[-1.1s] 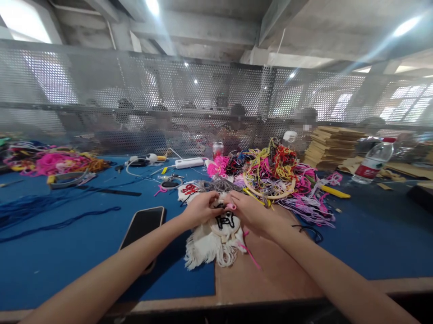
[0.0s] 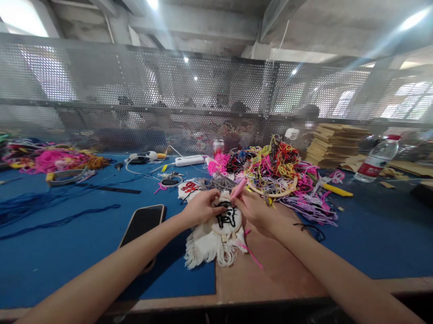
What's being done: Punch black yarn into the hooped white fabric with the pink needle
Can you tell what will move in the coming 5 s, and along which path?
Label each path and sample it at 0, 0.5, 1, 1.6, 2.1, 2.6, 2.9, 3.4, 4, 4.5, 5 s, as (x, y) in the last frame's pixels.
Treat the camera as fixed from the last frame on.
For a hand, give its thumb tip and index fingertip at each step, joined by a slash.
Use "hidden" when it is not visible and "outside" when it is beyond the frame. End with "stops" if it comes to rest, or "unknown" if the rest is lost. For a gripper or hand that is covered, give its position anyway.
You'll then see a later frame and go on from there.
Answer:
pink punch needle: (238, 190) (230, 204) (239, 189) (231, 198) (235, 193) (236, 193) (238, 190) (231, 199) (241, 189) (246, 188) (245, 188)
left hand: (227, 209)/(221, 204) (226, 208)/(218, 204) (227, 209)/(220, 204) (226, 208)/(220, 204) (221, 190)/(223, 199) (225, 193)/(227, 201) stops
right hand: (232, 198)/(231, 198) (228, 207)/(230, 210) (233, 196)/(232, 197) (230, 203)/(231, 206) (231, 200)/(230, 201) (231, 201)/(229, 200) (231, 199)/(230, 198) (228, 206)/(227, 204) (233, 197)/(231, 199) (239, 194)/(235, 198) (237, 196)/(235, 200)

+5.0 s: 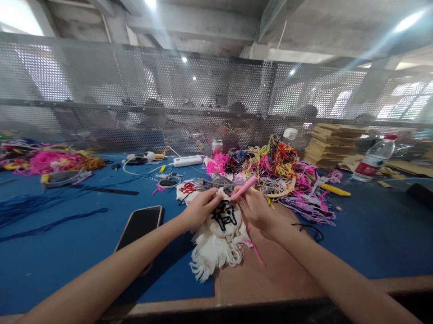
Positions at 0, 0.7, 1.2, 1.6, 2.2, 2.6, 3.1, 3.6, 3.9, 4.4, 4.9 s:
hooped white fabric with black design: (221, 229) (221, 230) (221, 226) (221, 226) (221, 227) (221, 228) (222, 230) (225, 229) (232, 230) stops
pink punch needle: (243, 188) (231, 201) (239, 191) (243, 189) (238, 202) (236, 204) (233, 201) (235, 197) (232, 200) (232, 201) (241, 189)
left hand: (222, 196)/(219, 204) (222, 195)/(218, 205) (223, 196)/(220, 200) (222, 196)/(218, 201) (223, 196)/(219, 202) (222, 196)/(215, 203) (222, 198)/(217, 203) (224, 196)/(222, 198) (226, 208)/(227, 200) stops
right hand: (235, 197)/(233, 201) (226, 207)/(230, 209) (231, 198)/(229, 198) (235, 195)/(231, 196) (231, 201)/(229, 203) (229, 203)/(228, 204) (228, 203)/(228, 205) (230, 201)/(226, 199) (230, 202)/(226, 201) (229, 204)/(224, 204) (233, 196)/(230, 196)

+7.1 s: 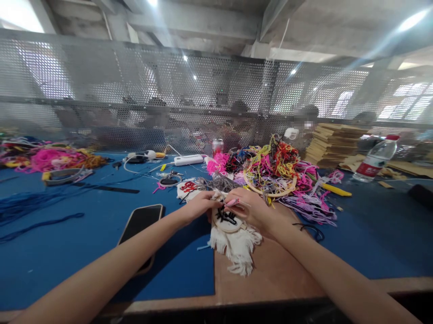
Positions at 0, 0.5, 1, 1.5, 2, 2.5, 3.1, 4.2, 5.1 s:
hooped white fabric with black design: (231, 229) (231, 229) (231, 228) (231, 228) (232, 229) (237, 239) stops
pink punch needle: (231, 203) (240, 189) (242, 189) (241, 191) (241, 191) (235, 187) (232, 185) stops
left hand: (226, 205)/(227, 205) (226, 204)/(228, 201) (226, 204)/(229, 202) (226, 204)/(228, 203) (226, 204)/(227, 203) (223, 201)/(215, 211) (220, 199)/(230, 186) (183, 169)/(190, 171) (236, 189)/(225, 182)
right hand: (226, 208)/(229, 209) (235, 196)/(231, 198) (234, 195)/(231, 197) (234, 197)/(232, 200) (235, 197)/(233, 200) (230, 197)/(229, 197) (227, 198)/(226, 201) stops

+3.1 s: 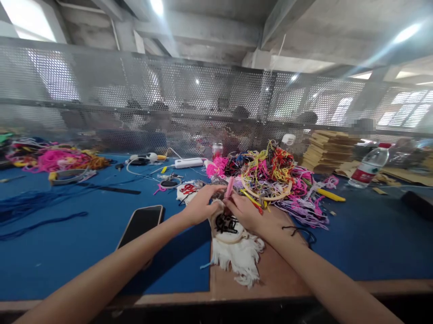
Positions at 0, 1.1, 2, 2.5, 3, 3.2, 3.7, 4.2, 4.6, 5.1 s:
left hand: (217, 201)/(227, 189) (183, 172)/(190, 175) (231, 192)/(222, 185) (226, 185)/(223, 186) (229, 197)/(220, 198) (226, 190)/(220, 195) (216, 161)/(213, 166) (214, 141)/(211, 145) (206, 160)/(201, 164) (209, 216)/(207, 219)

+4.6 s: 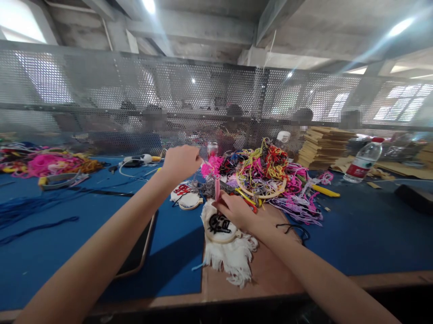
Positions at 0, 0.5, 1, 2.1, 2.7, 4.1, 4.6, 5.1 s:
hooped white fabric with black design: (225, 239) (225, 239) (225, 238) (218, 233) stops
pink punch needle: (217, 189) (218, 190) (221, 191) (229, 193) (225, 200) (228, 190) stops
left hand: (197, 160)/(193, 165) (202, 217)/(201, 220) (214, 226)/(208, 217) (213, 213)/(214, 209) (213, 211)/(213, 207) (215, 211)/(217, 204) (216, 211)/(217, 204) (215, 216)/(218, 208)
right hand: (214, 203)/(217, 203) (215, 203)/(217, 204) (218, 204)/(219, 204) (224, 200)/(221, 201) (222, 204)/(219, 206) (221, 199)/(219, 199) stops

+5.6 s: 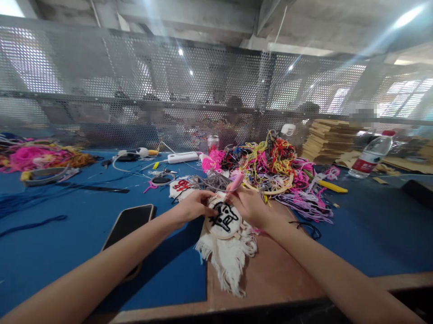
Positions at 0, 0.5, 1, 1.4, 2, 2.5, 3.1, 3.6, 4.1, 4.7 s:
pink punch needle: (235, 184) (227, 193) (225, 202) (232, 184) (234, 184) (231, 186) (226, 195) (233, 187) stops
right hand: (229, 194)/(225, 192) (223, 203)/(225, 203) (223, 205)/(222, 206) (226, 195)/(225, 194) (228, 193)/(226, 189) (224, 199)/(224, 195) (221, 205)/(223, 204) (227, 195)/(225, 198) (230, 192)/(227, 195) (230, 194)/(226, 195)

